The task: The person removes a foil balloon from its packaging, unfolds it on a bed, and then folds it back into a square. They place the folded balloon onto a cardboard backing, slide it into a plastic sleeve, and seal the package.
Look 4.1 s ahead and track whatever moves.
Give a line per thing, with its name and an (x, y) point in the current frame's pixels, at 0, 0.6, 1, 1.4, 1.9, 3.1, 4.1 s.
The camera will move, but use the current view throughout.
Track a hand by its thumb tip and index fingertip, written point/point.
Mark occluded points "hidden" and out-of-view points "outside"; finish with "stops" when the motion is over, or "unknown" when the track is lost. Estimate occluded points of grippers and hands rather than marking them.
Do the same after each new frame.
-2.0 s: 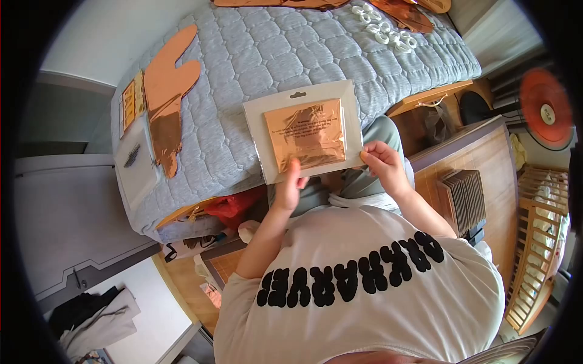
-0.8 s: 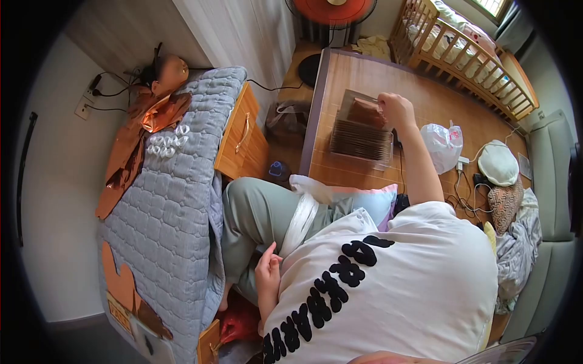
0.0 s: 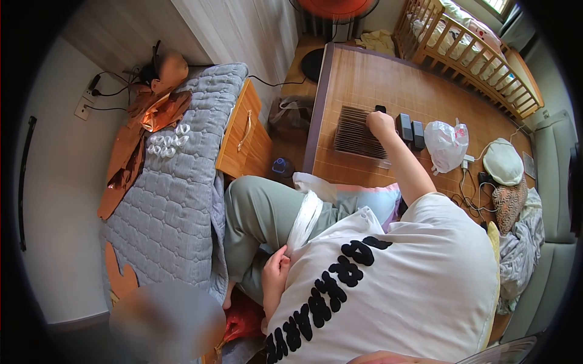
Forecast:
left hand: (288, 257)/(283, 247) (280, 253)/(270, 240) (252, 328)/(248, 324) (242, 345)/(243, 340) (232, 334)/(230, 330) (240, 332)/(242, 334) (244, 331)/(244, 331)
right hand: (372, 122)/(372, 123) (287, 186)/(282, 187) (246, 344)/(238, 352) (232, 334)/(235, 336) (233, 324)/(231, 324) (231, 329)/(227, 331) (236, 326)/(231, 328)

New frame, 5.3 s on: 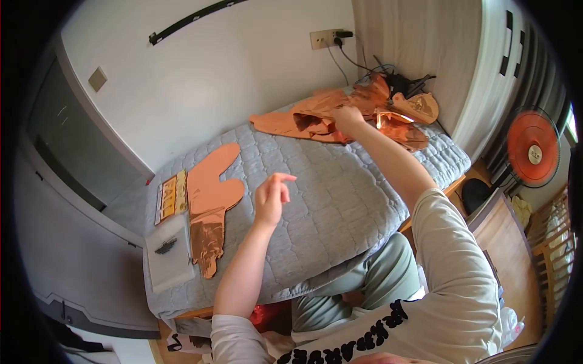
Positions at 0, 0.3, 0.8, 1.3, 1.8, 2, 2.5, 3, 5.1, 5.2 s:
copper foil letter A balloon: (314, 116) (307, 114) (355, 224) (360, 321) (304, 237) (306, 217) (297, 212) (293, 209) (270, 212) (270, 212)
copper foil letter F balloon: (210, 200) (210, 200) (210, 200) (210, 200) (210, 200) (210, 200) (210, 200) (210, 200) (207, 207) (212, 183)
left hand: (274, 175)/(293, 181) (299, 183)/(290, 167) (310, 247)/(327, 228) (314, 360)/(313, 359) (246, 213)/(251, 216) (264, 205)/(253, 201) (266, 191)/(260, 182) (281, 225)/(268, 200) (213, 276)/(201, 271) (212, 276)/(201, 271)
right hand: (338, 121)/(338, 116) (326, 95)/(323, 88) (396, 158)/(390, 161) (385, 257)/(373, 260) (366, 198)/(370, 204) (355, 200)/(350, 198) (357, 215)/(348, 200) (351, 220)/(342, 198) (213, 202)/(217, 201) (236, 148)/(236, 148)

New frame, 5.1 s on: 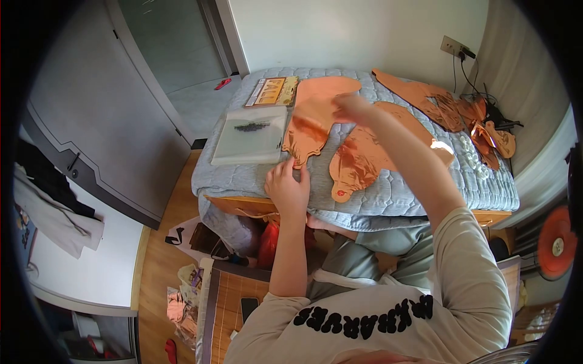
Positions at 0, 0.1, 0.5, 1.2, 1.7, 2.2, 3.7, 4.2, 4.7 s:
copper foil letter A balloon: (373, 146) (373, 146) (373, 146) (373, 146) (378, 146) (401, 143) (420, 148) stops
copper foil letter F balloon: (312, 114) (324, 98) (439, 48) (410, 142) (402, 149) (414, 145) (423, 138) stops
copper foil letter L balloon: (486, 141) (486, 141) (486, 141) (486, 141) (486, 141) (486, 141) (486, 145) (499, 144) (512, 154)
left hand: (303, 168)/(292, 158) (303, 168)/(292, 158) (303, 167)/(294, 158) (403, 183)/(401, 163) (401, 184)/(401, 168) (403, 185)/(404, 170) (438, 167)/(441, 165) (495, 149)/(497, 141) (507, 157)/(505, 152)
right hand: (334, 108)/(335, 110) (371, 80)/(369, 81) (472, 51)/(468, 47) (424, 201)/(423, 192) (443, 170)/(445, 153) (468, 191)/(462, 179) (497, 154)/(496, 153) (506, 153)/(506, 152) (522, 166)/(522, 162)

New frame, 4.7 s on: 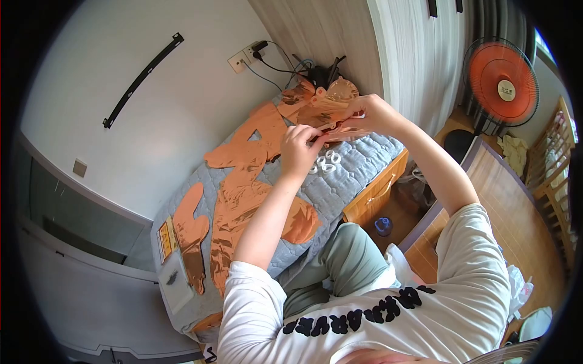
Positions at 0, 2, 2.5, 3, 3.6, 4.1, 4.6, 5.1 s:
copper foil letter L balloon: (335, 118) hidden hidden hidden (257, 238) (258, 228) (257, 220) (244, 220)
copper foil letter L balloon: hidden hidden hidden (302, 141) (299, 144) (312, 132) (304, 95) (301, 116)

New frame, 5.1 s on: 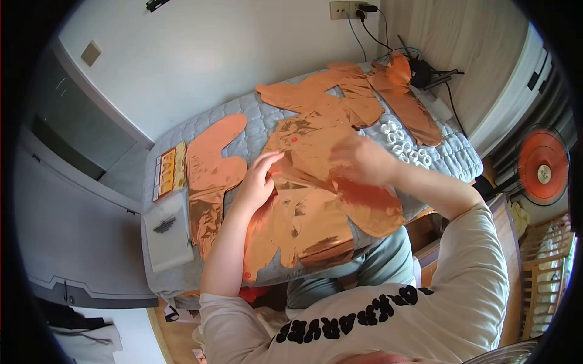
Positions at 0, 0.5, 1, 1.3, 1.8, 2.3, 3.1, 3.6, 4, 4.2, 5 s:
copper foil letter L balloon: (314, 187) (329, 192) (315, 187) (313, 189) (315, 194) (311, 194) (307, 198) (310, 201) (312, 197) (310, 199) (310, 202)
left hand: (268, 180)/(281, 156) (291, 193)/(279, 153) (282, 187)/(274, 153) (289, 189)/(277, 163) (286, 183)/(276, 159) (246, 166)/(249, 148) (284, 206)/(264, 160) (289, 218)/(279, 168) (285, 196)/(274, 160) (280, 188)/(268, 156) (294, 197)/(280, 161)
right hand: (341, 165)/(333, 150) (322, 168)/(331, 150) (306, 172)/(313, 137) (306, 176)/(312, 138) (349, 183)/(341, 175) (349, 184)/(341, 175) (347, 186)/(339, 178) stops

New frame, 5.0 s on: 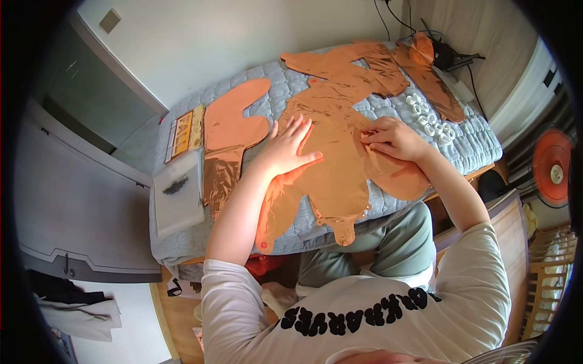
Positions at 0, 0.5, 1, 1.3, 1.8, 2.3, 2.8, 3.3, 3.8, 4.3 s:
right hand: (376, 148)/(367, 141) (379, 128)/(370, 127) (352, 76)/(366, 76) (342, 81)/(351, 83) (320, 83)/(346, 60) (336, 100)/(347, 59) (334, 103)/(336, 83) (388, 140)/(388, 143) (342, 140)/(335, 149) (338, 142)/(336, 115)

